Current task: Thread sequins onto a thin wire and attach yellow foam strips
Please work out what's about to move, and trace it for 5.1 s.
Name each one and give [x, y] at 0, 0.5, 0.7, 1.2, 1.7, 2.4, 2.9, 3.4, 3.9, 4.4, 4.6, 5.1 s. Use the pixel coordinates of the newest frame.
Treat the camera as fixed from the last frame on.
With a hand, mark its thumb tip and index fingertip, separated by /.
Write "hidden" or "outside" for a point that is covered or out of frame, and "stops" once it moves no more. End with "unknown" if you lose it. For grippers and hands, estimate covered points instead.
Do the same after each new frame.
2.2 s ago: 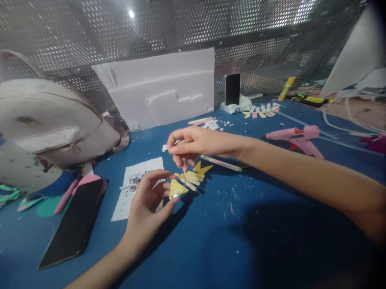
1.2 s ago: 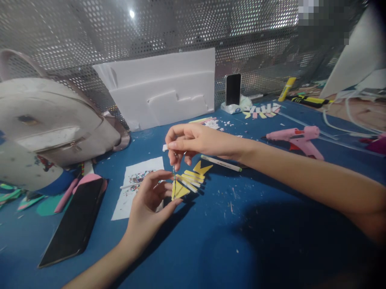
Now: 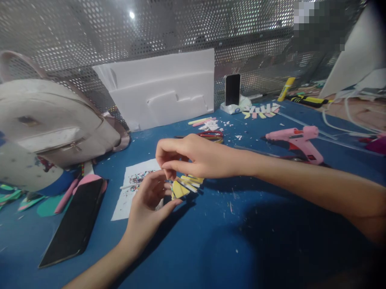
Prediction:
yellow foam fish strung on wire: [188, 184] [189, 184] [189, 185] [185, 193] [188, 198] [188, 194] stops
left hand: [181, 198]/[170, 175] [181, 199]/[171, 175] [180, 195]/[168, 173] [177, 198]/[173, 183] [173, 195]/[176, 189] [169, 194]/[174, 182] [169, 194]/[174, 191] [176, 194]/[178, 194] [175, 194]/[178, 200] [175, 192]/[175, 193] [176, 195]/[180, 196] [177, 193]/[181, 200]
right hand: [170, 166]/[169, 170] [167, 163]/[168, 166] [166, 157]/[167, 158] [167, 176]/[167, 176] [169, 182]/[167, 181] [171, 178]/[168, 177] [168, 174]/[169, 175] stops

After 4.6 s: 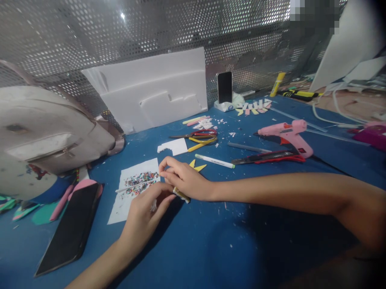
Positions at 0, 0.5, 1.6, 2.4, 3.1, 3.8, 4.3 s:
yellow foam fish strung on wire: [183, 193] [182, 194] [182, 193] [183, 196] [184, 195] [181, 188] [177, 185]
left hand: [170, 195]/[174, 196] [170, 194]/[175, 200] [164, 191]/[168, 185] [171, 199]/[173, 198] [167, 197]/[171, 200] [168, 194]/[166, 197] [162, 186]/[158, 190]
right hand: [163, 175]/[163, 176] [162, 175]/[162, 176] [161, 172]/[162, 173] [162, 177]/[161, 178] [159, 176]/[160, 177] [163, 160]/[165, 162] [162, 156]/[163, 160]

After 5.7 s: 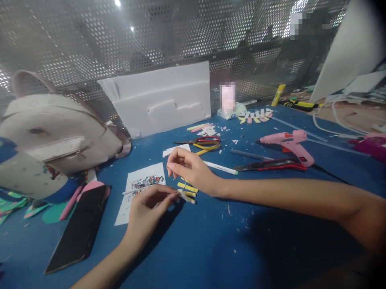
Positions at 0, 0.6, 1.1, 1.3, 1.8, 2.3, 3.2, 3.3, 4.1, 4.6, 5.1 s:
left hand: [175, 195]/[175, 195] [175, 194]/[177, 195] [179, 200]/[175, 204] [177, 197]/[177, 200] [177, 194]/[182, 194] [176, 195]/[173, 197] [175, 195]/[178, 195] [174, 195]/[178, 195] [180, 205]/[177, 209] [175, 196]/[170, 188] [178, 196]/[173, 181]
right hand: [169, 166]/[172, 168] [190, 175]/[191, 178] [191, 183]/[193, 187] [192, 182]/[192, 186] [191, 181]/[192, 185] [191, 180]/[192, 184] [192, 178]/[193, 182] [191, 178]/[193, 182] [188, 184]/[190, 186] [188, 185]/[190, 187] [188, 190]/[188, 192]

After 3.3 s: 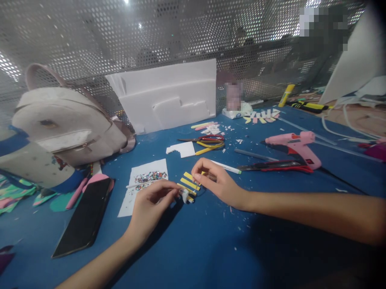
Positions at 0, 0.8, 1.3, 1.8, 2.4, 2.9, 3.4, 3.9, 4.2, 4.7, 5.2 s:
yellow foam fish strung on wire: [190, 185] [192, 190] [189, 190] [188, 192] [189, 193] [188, 193] [187, 193] [187, 187] [186, 188] [185, 188] [188, 192]
left hand: [177, 191]/[180, 191] [183, 201]/[180, 204] [177, 191]/[173, 184] [181, 191]/[176, 176] [179, 193]/[182, 185] [178, 192]/[180, 191] [177, 189]/[179, 192] [177, 191]/[178, 194] stops
right hand: [195, 174]/[196, 179] [191, 181]/[193, 183] [191, 181]/[193, 184] [191, 186]/[191, 189] [191, 184]/[193, 188] [190, 190]/[191, 193] [189, 190]/[190, 192] [187, 198]/[187, 199] [187, 194]/[187, 196] [188, 195]/[189, 196] [190, 191]/[191, 193]

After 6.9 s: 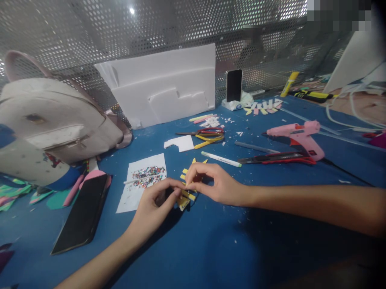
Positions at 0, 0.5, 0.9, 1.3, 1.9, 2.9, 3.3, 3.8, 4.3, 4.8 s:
yellow foam fish strung on wire: [188, 189] [188, 189] [188, 189] [189, 193] [190, 190] [193, 187] [193, 182] [190, 182] stops
left hand: [180, 189]/[185, 192] [181, 189]/[185, 193] [179, 187]/[183, 195] [179, 187]/[187, 187] [187, 180]/[193, 186] [187, 182]/[195, 191] [185, 183]/[192, 190] [189, 189]/[196, 196] [189, 190]/[198, 200] [188, 190]/[198, 203]
right hand: [188, 186]/[190, 189] [189, 185]/[190, 188] [189, 185]/[191, 189] [185, 184]/[187, 188] [184, 177]/[188, 181] [183, 172]/[190, 177] [186, 168]/[189, 172] [185, 169]/[183, 172] [155, 161]/[155, 163] [155, 163]/[155, 164]

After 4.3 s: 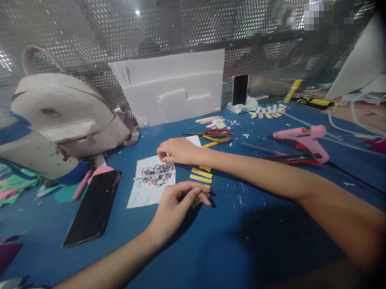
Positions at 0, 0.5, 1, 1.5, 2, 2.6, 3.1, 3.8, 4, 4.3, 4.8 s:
right hand: [165, 159]/[165, 161] [165, 161]/[165, 162] [163, 162]/[163, 163] [166, 156]/[163, 159] [167, 160]/[155, 160] [165, 159]/[158, 161] [171, 130]/[167, 112] [199, 168]/[187, 148] [199, 168]/[187, 148] [199, 169]/[187, 149] [200, 167]/[189, 152]

